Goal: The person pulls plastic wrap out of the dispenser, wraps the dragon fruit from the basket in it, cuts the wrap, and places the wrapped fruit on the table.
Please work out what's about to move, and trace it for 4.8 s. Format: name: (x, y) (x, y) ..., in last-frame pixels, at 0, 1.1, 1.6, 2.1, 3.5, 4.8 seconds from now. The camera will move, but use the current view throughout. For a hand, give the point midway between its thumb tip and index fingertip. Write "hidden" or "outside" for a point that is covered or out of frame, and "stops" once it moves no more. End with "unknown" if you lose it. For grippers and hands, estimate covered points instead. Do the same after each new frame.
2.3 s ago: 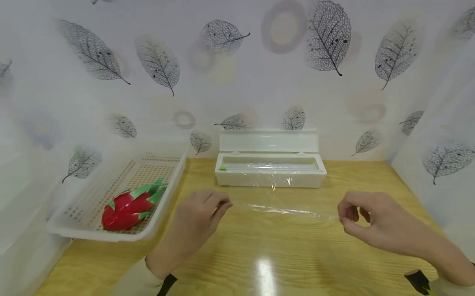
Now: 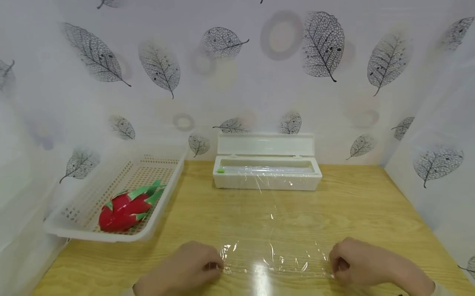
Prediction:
red and green dragon fruit: (128, 209) (128, 209) (128, 209) (132, 206) (134, 205) (139, 202)
left hand: (220, 273) (147, 199) (122, 197) (127, 206) (131, 204) (133, 205)
right hand: (337, 276) (324, 257) (318, 246) (313, 247) stops

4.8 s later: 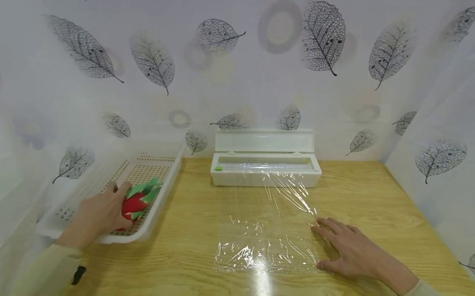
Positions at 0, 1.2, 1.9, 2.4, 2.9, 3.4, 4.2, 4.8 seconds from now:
red and green dragon fruit: (134, 203) (127, 183) (129, 181) (129, 179) (132, 179) (136, 180) (146, 179) (153, 181)
left hand: (129, 205) (119, 191) (120, 188) (119, 186) (126, 188) (128, 186) (138, 186) (146, 187)

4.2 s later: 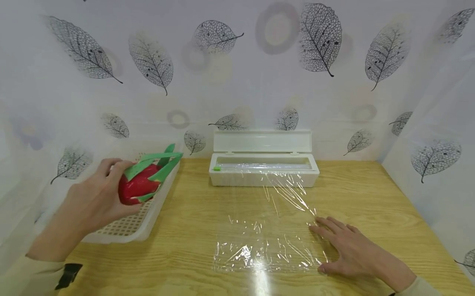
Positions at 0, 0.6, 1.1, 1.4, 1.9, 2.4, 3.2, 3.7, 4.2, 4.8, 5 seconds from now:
red and green dragon fruit: (145, 178) (152, 181) (162, 184) (168, 187) (177, 190) (185, 194) (198, 197) (202, 200) (205, 203) stops
left hand: (136, 186) (145, 186) (156, 189) (160, 191) (169, 196) (177, 199) (189, 203) (193, 207) (197, 209) stops

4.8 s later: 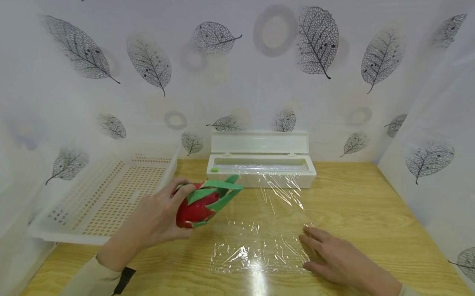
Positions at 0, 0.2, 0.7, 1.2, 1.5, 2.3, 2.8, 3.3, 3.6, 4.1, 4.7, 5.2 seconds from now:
red and green dragon fruit: (203, 204) (203, 204) (209, 206) (223, 210) (231, 210) (251, 211) (262, 210) (274, 210) (276, 210) (277, 215) stops
left hand: (194, 210) (195, 210) (200, 212) (214, 214) (222, 214) (244, 213) (255, 212) (268, 211) (269, 212) (272, 218) stops

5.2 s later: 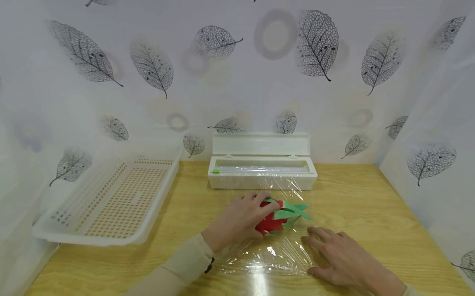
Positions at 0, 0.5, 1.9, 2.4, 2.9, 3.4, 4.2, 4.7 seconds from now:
clear plastic wrap sheet: (265, 237) (265, 237) (265, 230) (268, 219) (268, 215) (269, 212) (269, 214) (268, 220)
left hand: (274, 221) (272, 216) (219, 275) (226, 261) (245, 260) (246, 261) (230, 235) (230, 257)
right hand: (304, 255) (304, 255) (320, 272) (323, 242) (320, 232) (318, 226) (319, 235) (317, 252)

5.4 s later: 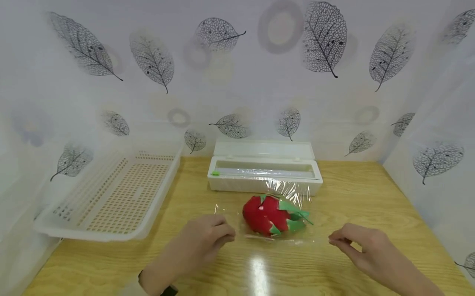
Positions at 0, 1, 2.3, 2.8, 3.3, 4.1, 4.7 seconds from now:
red and green dragon fruit: (271, 216) (269, 201) (270, 203) (270, 203) (273, 210) (273, 219) (273, 217)
clear plastic wrap sheet: (272, 217) (271, 201) (270, 203) (269, 202) (271, 208) (271, 215) (270, 217)
left hand: (232, 240) (233, 182) (250, 203) (252, 198) (257, 207) (256, 216) (220, 187)
right hand: (332, 246) (320, 191) (292, 210) (289, 205) (295, 213) (291, 221) (318, 198)

